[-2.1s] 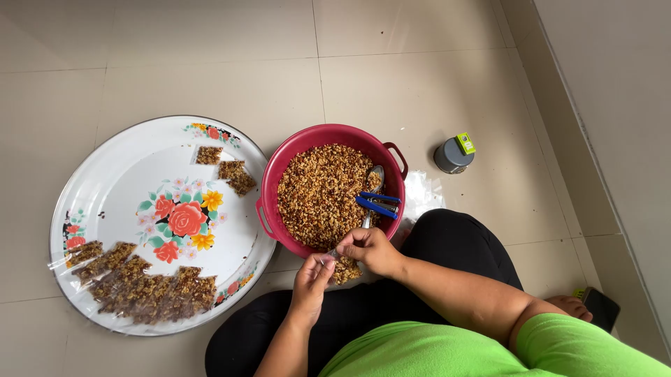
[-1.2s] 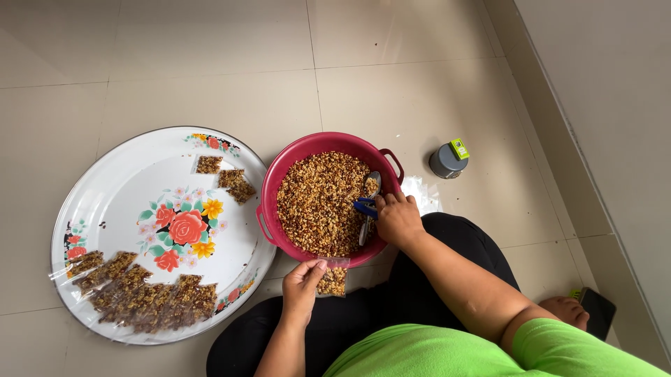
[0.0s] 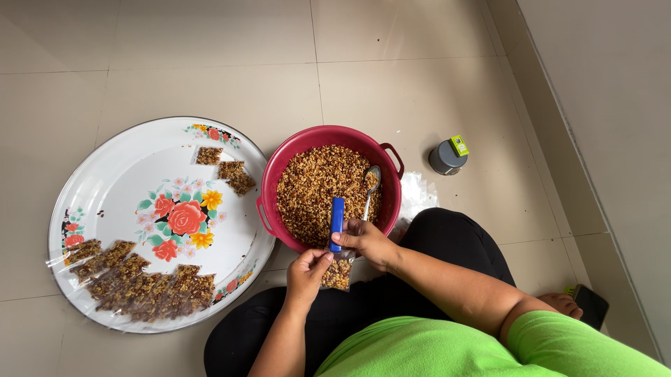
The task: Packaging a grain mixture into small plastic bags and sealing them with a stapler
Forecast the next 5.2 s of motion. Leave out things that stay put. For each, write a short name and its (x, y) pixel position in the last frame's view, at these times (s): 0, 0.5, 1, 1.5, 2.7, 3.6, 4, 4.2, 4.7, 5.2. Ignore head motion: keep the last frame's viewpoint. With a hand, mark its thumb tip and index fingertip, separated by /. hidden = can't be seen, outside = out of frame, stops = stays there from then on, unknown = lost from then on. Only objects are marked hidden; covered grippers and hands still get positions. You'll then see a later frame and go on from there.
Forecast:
blue stapler: (337, 223) (335, 225) (336, 226) (335, 227) (335, 227) (350, 211) (337, 226) (336, 228) stops
right hand: (330, 236)/(333, 235) (327, 240)/(331, 238) (327, 245)/(331, 241) (329, 250)/(335, 242) (328, 249)/(335, 243) (347, 225)/(343, 220) (333, 243)/(335, 238) (332, 246)/(335, 238) (333, 250)/(331, 239) (330, 255)/(333, 246)

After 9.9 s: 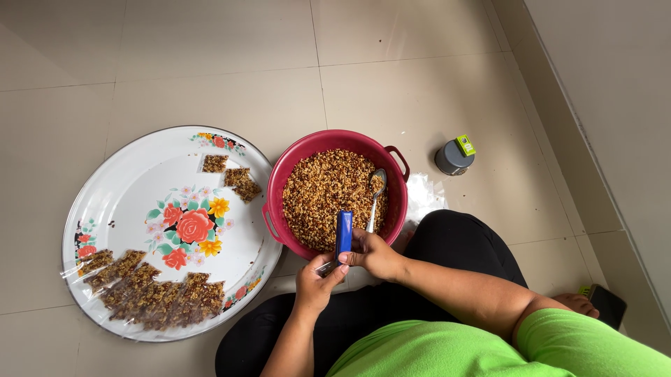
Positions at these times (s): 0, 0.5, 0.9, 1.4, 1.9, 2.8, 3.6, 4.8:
blue stapler: (344, 235) (344, 235) (344, 234) (343, 233) (344, 233) (372, 211) (383, 212) (383, 212)
small clear bag of grain mix: (333, 272) (337, 278) (339, 280) (339, 280) (342, 281) (331, 265) (328, 253) (339, 261)
left hand: (346, 266)/(343, 255) (345, 268)/(343, 261) (344, 267)/(344, 259) (343, 266)/(344, 259) (345, 266)/(345, 258) (341, 272)/(335, 253) (334, 267)/(330, 251) (342, 273)/(341, 262)
right hand: (340, 258)/(342, 247) (338, 260)/(343, 250) (338, 258)/(344, 250) (337, 257)/(344, 250) (339, 254)/(345, 246) (381, 225)/(390, 206) (343, 268)/(345, 262) (341, 258)/(340, 254)

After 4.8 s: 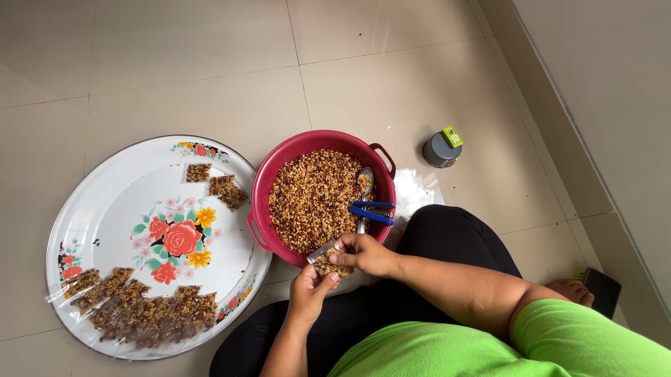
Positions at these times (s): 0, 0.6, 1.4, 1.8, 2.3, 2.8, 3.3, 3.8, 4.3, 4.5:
small clear bag of grain mix: (330, 263) (325, 259) (335, 274) (335, 276) (329, 253) (327, 246) (326, 255) (330, 259) stops
left hand: (335, 275)/(334, 264) (325, 268)/(325, 260) (329, 272)/(333, 264) (327, 268)/(328, 272) (329, 257)/(326, 250) (327, 258)/(321, 253) (323, 259)/(319, 254) (326, 263)/(331, 258) stops
right hand: (332, 260)/(331, 256) (331, 270)/(336, 264) (334, 270)/(339, 268) (335, 265)/(335, 265) (331, 249)/(331, 257) (333, 254)/(329, 246) (333, 267)/(335, 259) stops

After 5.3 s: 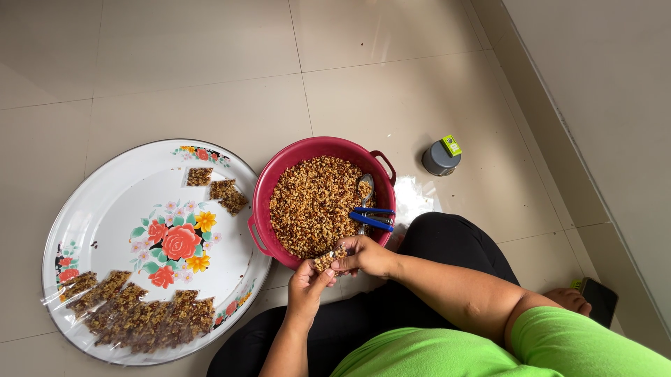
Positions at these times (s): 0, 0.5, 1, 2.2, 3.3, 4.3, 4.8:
small clear bag of grain mix: (329, 260) (327, 255) (325, 260) (332, 269) (339, 271) (337, 265) (326, 259)
left hand: (329, 270)/(329, 267) (315, 263)/(316, 267) (318, 267)/(304, 249) (333, 275)/(332, 268) (341, 278)/(333, 262) (333, 273)/(330, 267) (319, 267)/(315, 259)
right hand: (332, 267)/(339, 265) (334, 258)/(333, 253) (348, 248)/(328, 233) (334, 268)/(328, 253) (333, 257)/(334, 257) stops

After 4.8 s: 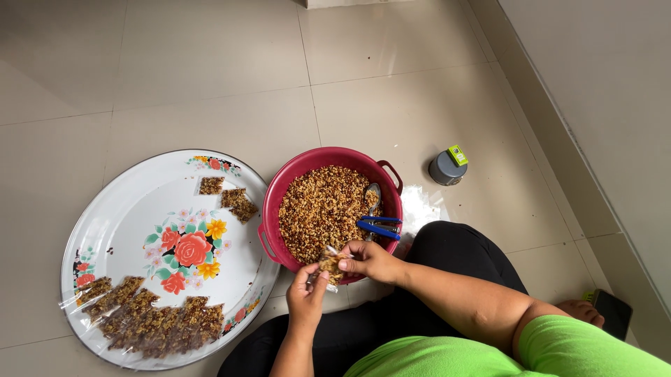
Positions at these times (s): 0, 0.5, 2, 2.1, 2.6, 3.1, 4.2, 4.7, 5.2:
small clear bag of grain mix: (332, 267) (257, 247) (237, 189) stops
small clear bag of grain mix: hidden hidden (133, 328) (133, 328) (133, 328) (163, 309) (374, 250) (390, 232) (386, 245)
left hand: (325, 275)/(321, 266) (254, 261)/(245, 254) (140, 332)/(141, 321) (159, 343)/(158, 330) (185, 340)/(189, 315) (198, 315)/(203, 305) (347, 263)/(351, 249) (351, 254)/(338, 227) (352, 252)/(347, 242)
right hand: (340, 266)/(341, 263) (344, 290)/(353, 278) (360, 305)/(354, 299) (385, 276)/(384, 272) (519, 250)/(512, 258) (536, 254)/(525, 257) (371, 265)/(359, 240) (375, 243)/(376, 244) (368, 244)/(365, 241)

